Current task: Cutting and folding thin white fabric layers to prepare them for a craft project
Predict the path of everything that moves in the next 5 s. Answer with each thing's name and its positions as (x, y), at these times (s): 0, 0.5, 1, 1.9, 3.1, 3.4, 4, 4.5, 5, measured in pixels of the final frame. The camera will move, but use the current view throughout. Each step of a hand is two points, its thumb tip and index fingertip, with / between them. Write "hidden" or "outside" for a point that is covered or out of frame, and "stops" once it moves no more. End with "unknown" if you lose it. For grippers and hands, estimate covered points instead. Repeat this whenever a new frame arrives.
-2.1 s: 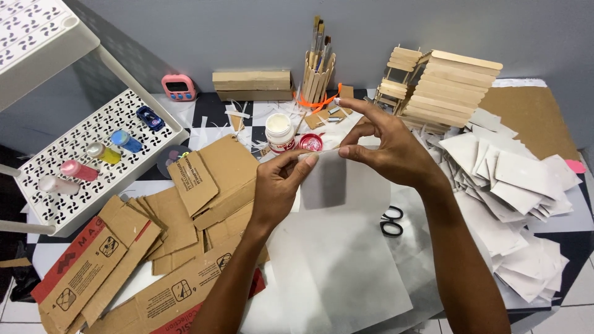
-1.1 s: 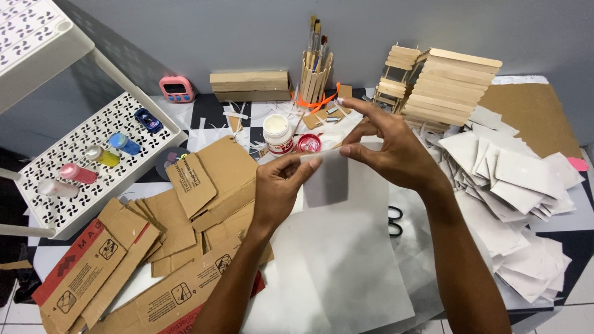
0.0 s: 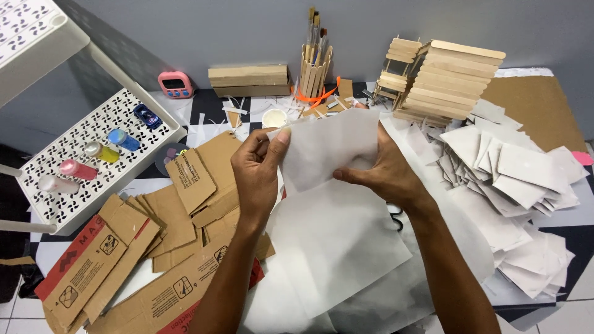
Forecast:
thin white fabric sheet: (342, 204) (345, 196) (349, 197) (351, 208) (358, 175) (415, 184) (417, 186) (414, 171) (399, 169)
small white-covered cardboard rectangle: (308, 160) (315, 157) (322, 158) (317, 163) (284, 156) (289, 192) (295, 212) stops
left hand: (286, 134)/(287, 132) (327, 183)/(317, 156) (328, 181)/(323, 169) (319, 144)/(327, 135) (260, 122)/(281, 117) (274, 160)/(287, 164) (327, 174)/(301, 126) (310, 140)/(302, 116) (293, 134)/(300, 137)
right hand: (333, 178)/(354, 100) (342, 166)/(362, 98) (340, 167)/(363, 134) (331, 155)/(382, 105) (393, 163)/(416, 112) (429, 131)/(432, 65) (398, 117)/(385, 72) (409, 115)/(396, 69) (408, 123)/(392, 86)

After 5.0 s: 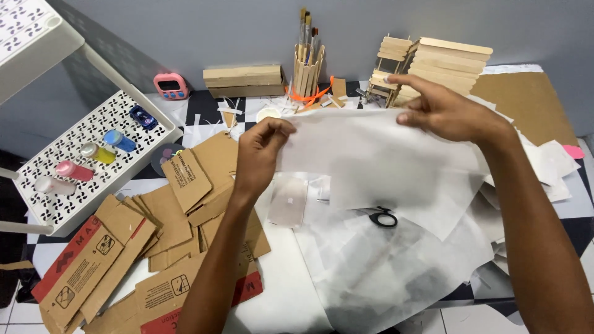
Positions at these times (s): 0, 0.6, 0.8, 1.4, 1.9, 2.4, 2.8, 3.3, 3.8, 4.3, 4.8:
thin white fabric sheet: (390, 162) (392, 170) (371, 220) (363, 220) (360, 221) (359, 224) (353, 222) (346, 224) (346, 224) (343, 225) (341, 220)
small white-covered cardboard rectangle: (289, 201) (289, 201) (289, 201) (293, 189) (300, 155) (317, 167) (323, 165) (328, 165) (326, 168) (325, 169) (330, 161)
left hand: (286, 130)/(292, 133) (287, 128)/(286, 105) (327, 145)/(334, 127) (291, 200)/(267, 155) (306, 156)/(306, 143) (307, 150)/(311, 139) (314, 144)/(321, 143) (321, 148)/(330, 159) (317, 145)/(327, 152) (317, 146)/(323, 144) (325, 153)/(329, 144)
right hand: (398, 117)/(382, 82) (465, 140)/(454, 61) (387, 158)/(419, 60) (361, 157)/(389, 103) (368, 164)/(400, 110) (364, 160)/(401, 107) (361, 163)/(401, 106) (345, 141)/(367, 83) (344, 145)/(369, 81) (342, 147)/(366, 76) (352, 139)/(366, 70)

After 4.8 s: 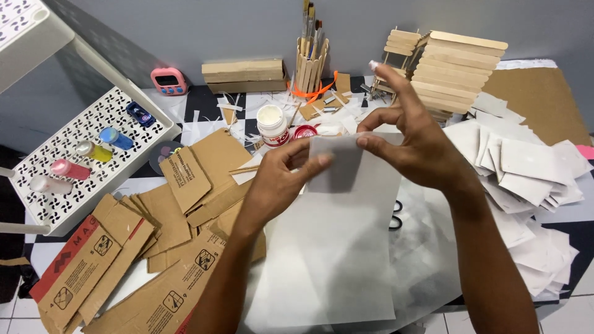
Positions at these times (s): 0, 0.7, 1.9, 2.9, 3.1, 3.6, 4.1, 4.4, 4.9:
thin white fabric sheet: (345, 227) (348, 218) (344, 221) (347, 197) (347, 198) (351, 206) (360, 203) (365, 204) (355, 154)
small white-covered cardboard rectangle: (334, 165) (339, 158) (337, 166) (320, 155) (322, 157) (324, 183) (330, 180) (332, 180) (299, 152)
left hand: (329, 157)/(333, 146) (329, 187)/(286, 191) (342, 197)/(334, 199) (329, 170)/(320, 178) (329, 173)/(330, 169) (328, 156)/(326, 160) (323, 142)/(322, 128) (311, 152)/(318, 158) (307, 150)/(307, 124)
right hand: (357, 142)/(373, 68) (365, 132)/(388, 55) (359, 140)/(376, 56) (343, 173)/(385, 102) (344, 176)/(380, 101) (347, 191)/(360, 112) (355, 183)/(351, 104) (360, 183)/(350, 103) (397, 127)/(460, 76)

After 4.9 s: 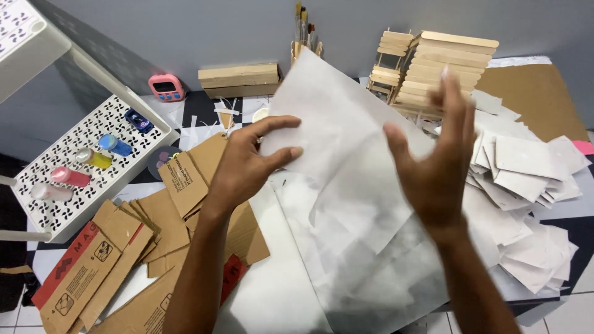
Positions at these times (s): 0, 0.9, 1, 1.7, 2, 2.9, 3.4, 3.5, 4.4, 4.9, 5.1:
thin white fabric sheet: (348, 153) (321, 130) (321, 131) (365, 90) (326, 106) (294, 137) (291, 139) (293, 139) (300, 143) (302, 143) (308, 148)
small white-covered cardboard rectangle: (292, 153) (285, 152) (285, 155) (336, 83) (307, 138) (271, 187) (273, 189) (276, 191) (285, 192) (286, 192) (291, 193)
black-handled scissors: hidden (367, 214) (366, 214) (482, 221) (365, 251) (329, 223) (332, 224) (333, 225) (335, 222) stops
left hand: (300, 150)/(300, 125) (294, 161)/(279, 129) (293, 163)/(279, 129) (349, 99)/(332, 53) (316, 147)/(299, 111) (276, 195)/(252, 169) (279, 199)/(255, 173) (280, 200)/(259, 174) (288, 203)/(268, 178) (288, 203)/(268, 177) (292, 204)/(274, 180)
right hand: (388, 126)/(448, 73) (385, 225)/(379, 202) (387, 225)/(377, 199) (488, 275)/(498, 215) (377, 253)/(384, 244) (334, 253)/(348, 218) (336, 253)/(353, 220) (336, 250)/(354, 221) (334, 249)/(355, 226) stops

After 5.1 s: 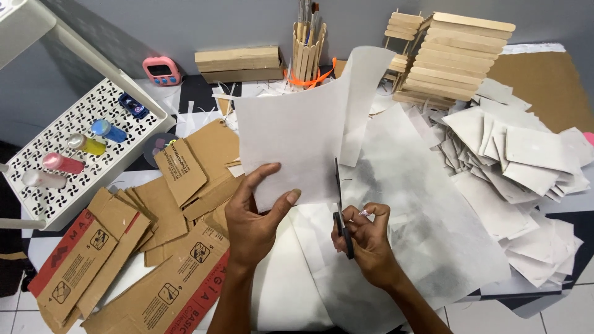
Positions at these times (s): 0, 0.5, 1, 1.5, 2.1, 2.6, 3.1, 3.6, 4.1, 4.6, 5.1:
thin white fabric sheet: (311, 135) (315, 137) (316, 138) (324, 151) (340, 151) (353, 150) (359, 147) (361, 144) (362, 142) (361, 140) (355, 136)
small white-covered cardboard rectangle: (292, 182) (296, 185) (297, 186) (288, 192) (293, 192) (304, 195) (313, 199) (320, 200) (323, 200) (327, 206) (326, 213)
black-handled scissors: (341, 210) (347, 206) (347, 203) (372, 211) (377, 204) (377, 201) (377, 203) (372, 202) (371, 199) (364, 198) (358, 198)
left hand: (293, 193)/(275, 167) (297, 195)/(283, 169) (298, 196)/(285, 169) (280, 207)/(282, 166) (289, 202)/(294, 179) (298, 200)/(311, 188) (307, 205)/(322, 191) (312, 206)/(330, 184) (311, 207)/(332, 185) (310, 211)/(337, 191) (309, 216)/(337, 197)
right hand: (339, 237)/(361, 219) (346, 237)/(370, 214) (347, 229)/(371, 212) (391, 238)/(409, 200) (405, 219)/(418, 192) (402, 216)/(417, 192) (399, 218)/(415, 196) (397, 222)/(403, 196) (393, 221)/(404, 196) (387, 222)/(398, 195) (374, 220)/(393, 198)

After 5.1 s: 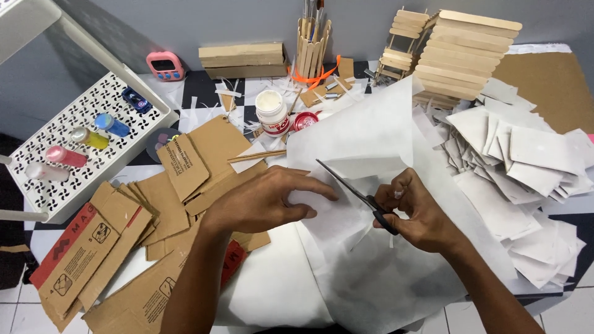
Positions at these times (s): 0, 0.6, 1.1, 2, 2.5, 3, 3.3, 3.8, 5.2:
thin white fabric sheet: (362, 135) (366, 123) stops
small white-covered cardboard rectangle: (329, 212) (313, 169) (309, 166) (324, 144) (320, 135) (338, 162) (347, 174) (336, 176) (325, 171)
black-handled scissors: (362, 197) (362, 198) (359, 184) (364, 183) stops
left hand: (312, 214)/(340, 196) (300, 179)/(300, 149) (296, 173)/(295, 144) (311, 154)/(262, 105) (337, 170)/(320, 151) (347, 197)/(341, 175) (346, 209)/(342, 193) (321, 154)/(323, 157) (335, 177)/(313, 138)
right hand: (377, 219)/(396, 198) (371, 197)/(363, 184) (371, 193)/(357, 179) (372, 150)/(404, 132) (363, 149)/(394, 134) (365, 142)/(389, 121) (365, 145)/(390, 123) (356, 148)/(382, 127) (357, 163)/(385, 138)

